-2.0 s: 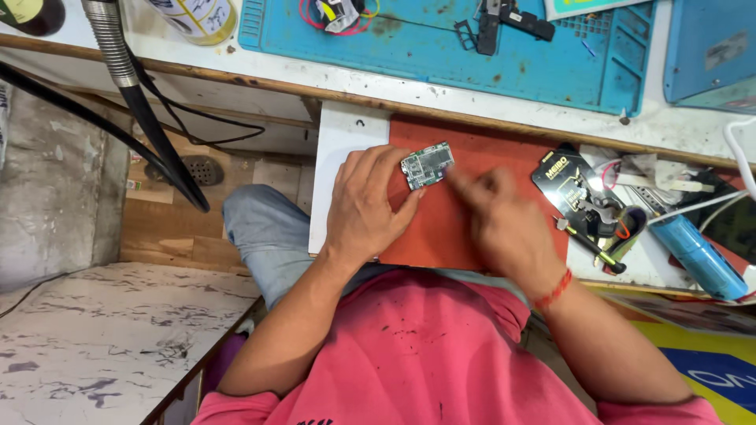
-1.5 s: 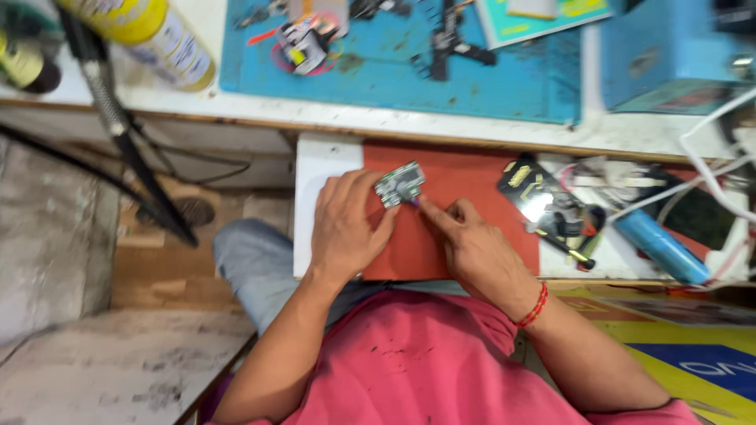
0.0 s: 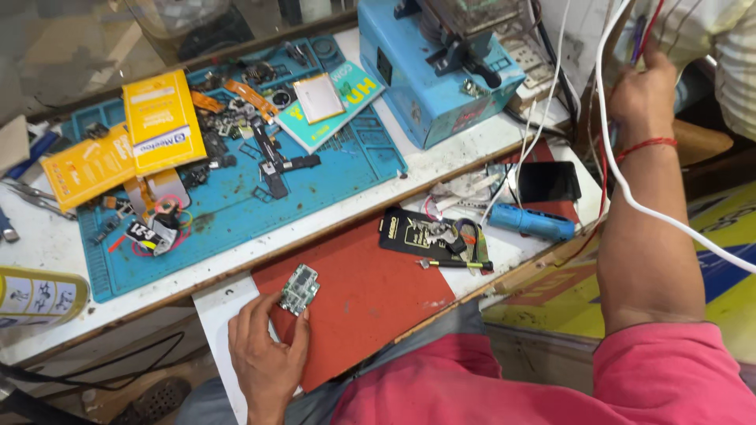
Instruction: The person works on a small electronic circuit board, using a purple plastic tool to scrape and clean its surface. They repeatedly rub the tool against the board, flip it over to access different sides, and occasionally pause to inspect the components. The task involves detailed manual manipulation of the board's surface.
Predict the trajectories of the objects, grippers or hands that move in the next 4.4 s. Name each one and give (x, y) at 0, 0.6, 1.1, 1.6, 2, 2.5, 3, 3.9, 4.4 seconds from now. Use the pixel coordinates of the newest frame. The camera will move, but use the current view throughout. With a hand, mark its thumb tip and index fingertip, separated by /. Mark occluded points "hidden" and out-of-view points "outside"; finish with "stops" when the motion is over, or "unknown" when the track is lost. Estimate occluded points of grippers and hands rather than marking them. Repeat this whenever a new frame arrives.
small green circuit board: (299, 289) (294, 301) (304, 299) (308, 303) (308, 298) (303, 305) (305, 290) (305, 290) (312, 283)
purple toothbrush: (639, 42) (310, 305) (307, 300) (303, 293) (312, 289) (317, 308) (264, 333) (318, 346) (279, 350)
left hand: (303, 312)/(276, 293) (295, 328)/(268, 307) (298, 333)/(266, 310) (299, 336)/(268, 313) (297, 335)/(266, 312) (294, 336)/(270, 321) (266, 342)/(288, 336) (318, 359)/(321, 342) (289, 391)/(279, 352)
right hand: (634, 67)/(652, 34) (333, 329)/(327, 322) (352, 318)/(312, 298) (344, 310)/(310, 295) (350, 309)/(312, 296) (339, 325)/(316, 305) (366, 406)/(353, 399) (335, 345)/(315, 332) (331, 305)/(303, 271)

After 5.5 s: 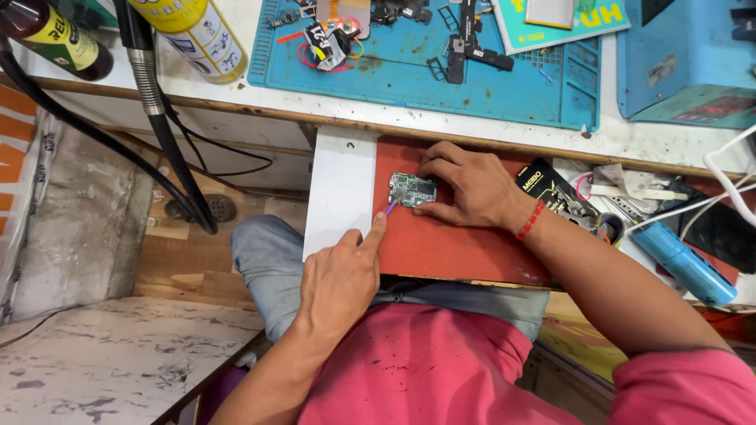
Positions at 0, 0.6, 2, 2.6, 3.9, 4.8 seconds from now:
small green circuit board: (412, 190) (397, 185) (390, 185) (389, 189) (390, 185) (396, 191)
purple toothbrush: (390, 209) (388, 187) (400, 188) (404, 200) (390, 218) (383, 217)
left hand: (370, 247)/(378, 211) (378, 238)/(380, 197) (392, 238)/(394, 203) (383, 247)/(390, 207) (373, 264)/(375, 222) (373, 270)/(377, 224)
right hand: (417, 213)/(420, 175) (438, 195)/(433, 166) (441, 194)/(444, 173) (435, 201)/(429, 179) (419, 203)/(411, 183) (423, 205)/(416, 183)

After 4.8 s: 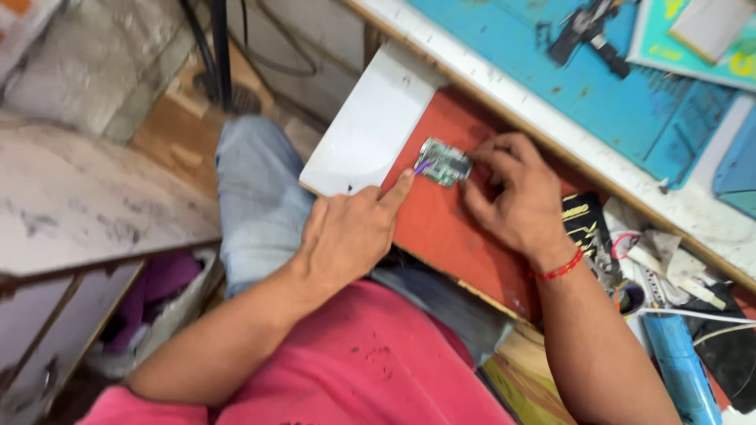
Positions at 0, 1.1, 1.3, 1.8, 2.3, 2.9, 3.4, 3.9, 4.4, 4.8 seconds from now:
purple toothbrush: (419, 169) (401, 161) (409, 151) (429, 183) (419, 179) (434, 180) (426, 175) (406, 164) (402, 169) (412, 161)
left hand: (380, 216)/(409, 172) (376, 203)/(392, 169) (374, 203)/(395, 164) (385, 218)/(412, 181) (372, 211)/(401, 169) (406, 221)/(424, 178) (389, 217)/(415, 181) (372, 217)/(398, 177) (367, 215)/(392, 173) (373, 213)/(399, 174)

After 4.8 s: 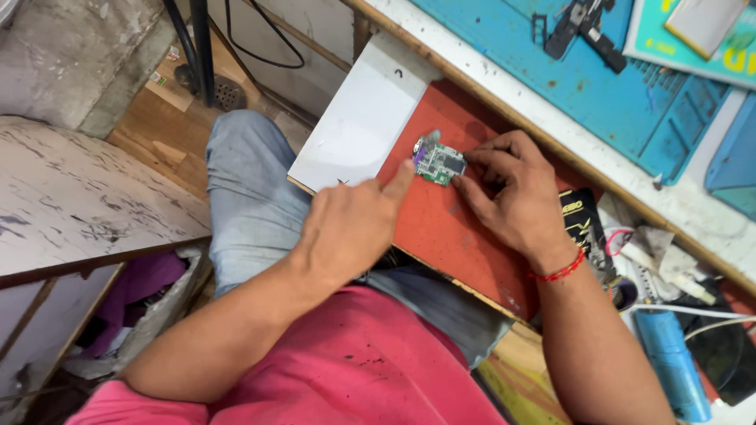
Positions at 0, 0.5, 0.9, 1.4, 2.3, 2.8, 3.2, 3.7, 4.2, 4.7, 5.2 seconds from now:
purple toothbrush: (418, 157) (411, 165) (428, 182) (435, 191) (419, 183) (417, 166) (438, 185) (448, 160) (511, 155) (438, 161) (433, 164)
left hand: (378, 211)/(404, 170) (374, 220)/(401, 174) (385, 217)/(412, 180) (387, 221)/(413, 179) (376, 219)/(401, 175) (380, 213)/(405, 170) (402, 228)/(426, 184) (411, 202)/(435, 161) (456, 207)/(451, 195) (413, 130)/(428, 115) (419, 143)/(419, 121)
right hand: (460, 181)/(471, 157) (461, 181)/(470, 158) (462, 178)/(471, 154) (462, 179)/(471, 156) (462, 179)/(471, 155) (462, 180)/(469, 158) (462, 177)/(470, 151) (464, 178)/(471, 156) (493, 177)/(467, 176) (448, 189)/(424, 176) (449, 199)/(428, 164)

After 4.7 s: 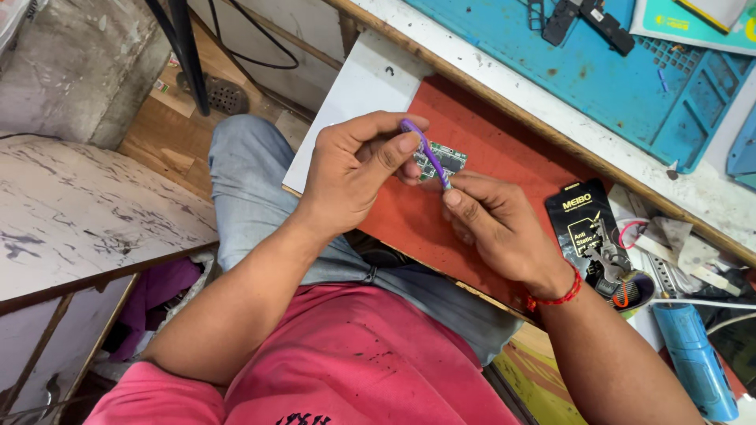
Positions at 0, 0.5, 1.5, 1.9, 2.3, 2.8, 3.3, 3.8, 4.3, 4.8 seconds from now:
small green circuit board: (439, 161) (439, 161) (435, 147) (433, 148) (431, 151) (437, 155) (438, 155) (442, 146) (435, 136) (432, 138)
purple toothbrush: (438, 169) (434, 172) (441, 169) (448, 161) (434, 185) (454, 176) (430, 175) (482, 157) (465, 154) (428, 174)
left hand: (410, 140)/(425, 122) (417, 154)/(416, 130) (423, 179)/(413, 131) (413, 174)/(414, 126) (412, 179)/(409, 133) (417, 183)/(411, 142) (416, 179)/(413, 137) (421, 177)/(420, 118) (413, 170)/(417, 119) (411, 172)/(416, 118)
right hand: (451, 196)/(425, 183) (453, 207)/(429, 170) (471, 226)/(447, 176) (458, 219)/(444, 168) (460, 239)/(447, 186) (466, 229)/(459, 181) (457, 219)/(448, 172) (478, 225)/(468, 171) (469, 224)/(460, 164) (462, 229)/(444, 169)

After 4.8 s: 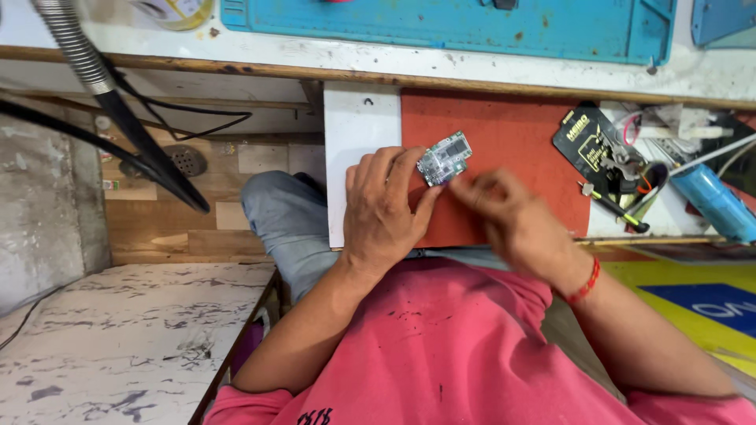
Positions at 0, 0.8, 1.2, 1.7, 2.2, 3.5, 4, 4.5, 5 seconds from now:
purple toothbrush: (446, 181) (458, 179) (442, 182) (452, 184) (458, 180) (461, 172) (441, 187) (453, 179) (474, 168)
right hand: (497, 210)/(461, 172) (494, 211)/(462, 180) (493, 199)/(459, 168) (498, 210)/(470, 174) (500, 209)/(471, 171) (496, 209)/(467, 174) (490, 207)/(459, 171) (499, 213)/(468, 173) (509, 207)/(483, 166)

